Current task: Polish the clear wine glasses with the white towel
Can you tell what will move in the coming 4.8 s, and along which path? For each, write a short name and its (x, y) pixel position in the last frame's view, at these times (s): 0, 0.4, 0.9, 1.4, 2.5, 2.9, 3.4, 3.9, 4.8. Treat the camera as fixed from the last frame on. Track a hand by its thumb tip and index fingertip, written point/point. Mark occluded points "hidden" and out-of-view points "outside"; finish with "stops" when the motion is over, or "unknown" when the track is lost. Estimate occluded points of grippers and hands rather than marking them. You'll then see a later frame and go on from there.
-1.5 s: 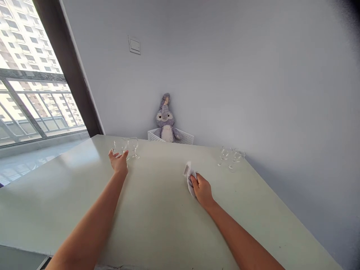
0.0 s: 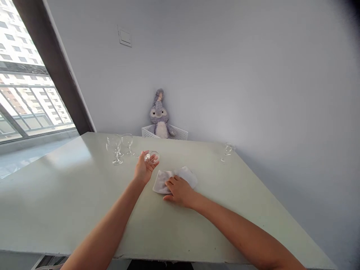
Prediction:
white towel: (174, 180) (190, 169) (176, 189) (173, 189) (192, 158) (185, 170) (179, 168) (180, 168) (170, 177)
clear wine glass: (151, 158) (158, 163) (170, 174) (168, 176) (171, 162) (185, 178) (183, 162) (164, 164) (125, 149)
left hand: (144, 151)/(149, 152) (154, 160)/(155, 157) (175, 175)/(175, 167) (170, 169)/(175, 168) (163, 170)/(163, 173) (176, 180)/(176, 180) (174, 175)/(176, 164) (172, 167)/(168, 161) (132, 150)/(121, 146)
right hand: (166, 195)/(166, 188) (197, 159)/(193, 161) (173, 180)/(170, 178) (173, 183)/(170, 183) (191, 166)/(188, 160) (188, 166)/(185, 173) (182, 171)/(177, 166) (182, 175)/(175, 174) (180, 177)/(176, 177)

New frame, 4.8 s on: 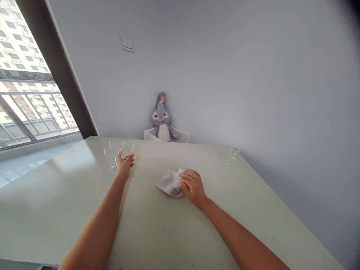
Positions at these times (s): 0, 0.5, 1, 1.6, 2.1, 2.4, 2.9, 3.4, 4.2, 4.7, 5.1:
white towel: (172, 183) (177, 182) (177, 182) (177, 182) (181, 181) (185, 182) (182, 183) (184, 185) (179, 185) (179, 190) (178, 191)
clear wine glass: (232, 155) (232, 155) (231, 154) (175, 162) (152, 168) (155, 169) (157, 170) stops
left hand: (134, 154)/(123, 150) (130, 159)/(124, 156) (137, 161)/(132, 157) (169, 153)/(178, 154) (149, 161)/(156, 160) (152, 163)/(157, 161) (154, 163)/(159, 162) (157, 164)/(162, 163) stops
right hand: (183, 183)/(178, 182) (210, 164)/(207, 163) (223, 160)/(228, 156) (183, 162)/(178, 158) (202, 192)/(197, 195) (177, 200)/(173, 190) (190, 171)/(186, 171) (195, 173)/(194, 173) (192, 182)/(187, 183) (183, 185)/(184, 187) (181, 186)/(178, 184)

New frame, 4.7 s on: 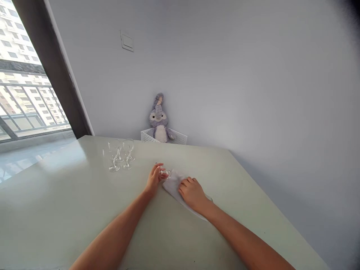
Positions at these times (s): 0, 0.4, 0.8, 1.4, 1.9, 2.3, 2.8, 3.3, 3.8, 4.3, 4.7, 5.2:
white towel: (180, 191) (179, 192) (195, 193) (179, 194) (180, 194) (185, 191) (182, 191) (184, 188) (184, 187) (188, 189) (197, 172) (184, 176)
clear wine glass: (164, 173) (164, 172) (165, 173) (168, 175) (176, 179) (178, 178) (178, 182) (178, 181) (181, 181) (184, 182) (183, 171) (182, 180)
left hand: (160, 167)/(163, 165) (160, 167)/(163, 165) (160, 167)/(163, 166) (169, 173)/(169, 168) (174, 175)/(175, 175) (180, 184)/(181, 173) (179, 180)/(182, 181) (179, 180)/(183, 176) (178, 180)/(182, 176) (176, 184)/(179, 178) (175, 180)/(175, 178) (178, 189)/(176, 192)
right hand: (184, 186)/(184, 188) (182, 187)/(178, 185) (179, 187)/(177, 189) (184, 179)/(181, 181) (179, 196)/(175, 182) (190, 178)/(183, 183) (180, 190)/(180, 190) (182, 187)/(181, 186) (182, 188)/(182, 184) (187, 188)/(184, 182) (200, 175)/(195, 169) (185, 183)/(180, 180)

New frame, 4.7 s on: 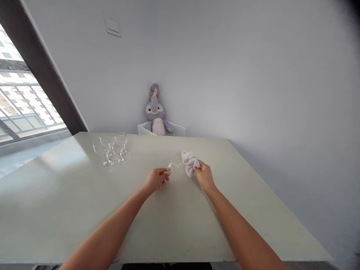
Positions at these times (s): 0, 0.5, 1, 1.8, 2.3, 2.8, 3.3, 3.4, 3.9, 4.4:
white towel: (191, 164) (177, 168) (181, 170) (184, 168) (175, 183) (177, 181) (181, 171) (183, 168) (190, 166) (192, 163)
clear wine glass: (177, 164) (176, 172) (178, 167) (164, 166) (151, 162) (109, 152) (110, 152) (110, 152) (110, 157) (110, 157)
left hand: (169, 173)/(170, 171) (172, 182)/(171, 185) (174, 176)/(175, 167) (169, 168)/(164, 161) (160, 163)/(150, 156) (121, 155)/(101, 154) (118, 158)/(98, 155) (118, 160)/(98, 156) (148, 163)/(144, 156) (180, 177)/(180, 176)
right hand: (194, 166)/(190, 161) (179, 175)/(174, 172) (185, 168)/(179, 167) (185, 173)/(180, 171) (178, 175)/(177, 179) (181, 172)/(181, 178) (190, 165)/(185, 171) (191, 165)/(187, 171) (204, 160)/(198, 158) (199, 164)/(193, 163)

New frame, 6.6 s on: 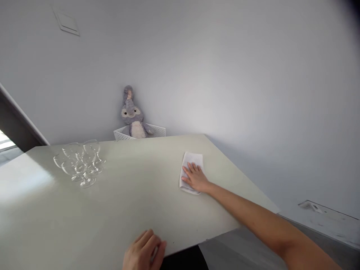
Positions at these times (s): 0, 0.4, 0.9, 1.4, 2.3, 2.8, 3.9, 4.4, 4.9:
white towel: (191, 172) (163, 216) (154, 201) (157, 195) (156, 222) (161, 168) (170, 170) (157, 169) (154, 185)
clear wine glass: (79, 168) (79, 168) (79, 168) (75, 168) (116, 168) (149, 167) (147, 168) (144, 168) (147, 172)
left hand: (165, 239)/(164, 249) (154, 235)/(157, 233) (74, 185)/(82, 183) (61, 172)/(76, 171) (109, 161)/(117, 164) (147, 165)/(147, 160) (142, 167)/(146, 162) (149, 170)/(146, 163) (152, 172)/(154, 164)
right hand: (182, 178)/(183, 168) (158, 231)/(152, 214) (141, 205)/(138, 191) (145, 194)/(142, 191) (142, 198)/(143, 204) (165, 164)/(162, 164) (179, 155)/(180, 157) (155, 181)/(150, 173) (157, 177)/(154, 179)

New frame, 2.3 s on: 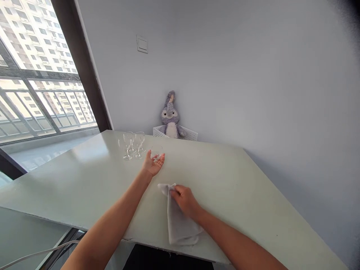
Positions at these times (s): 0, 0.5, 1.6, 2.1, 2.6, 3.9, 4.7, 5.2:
white towel: (180, 216) (193, 168) (200, 174) (189, 168) (184, 181) (187, 180) (188, 178) (190, 175)
clear wine glass: (156, 157) (183, 164) (183, 164) (180, 163) (181, 168) (180, 170) (186, 171) (187, 167)
left hand: (151, 150)/(155, 154) (181, 162)/(181, 157) (177, 162)/(180, 159) (182, 167)/(179, 160) (184, 169)/(186, 163) (185, 176)/(186, 163) (182, 172)/(180, 171) (183, 172)/(180, 172)
right hand: (172, 190)/(171, 195) (198, 166)/(194, 165) (213, 161)/(212, 164) (185, 178)/(181, 170) (188, 175)/(185, 176) (187, 176)/(185, 175) (188, 176)/(185, 176) (192, 175)/(190, 166)

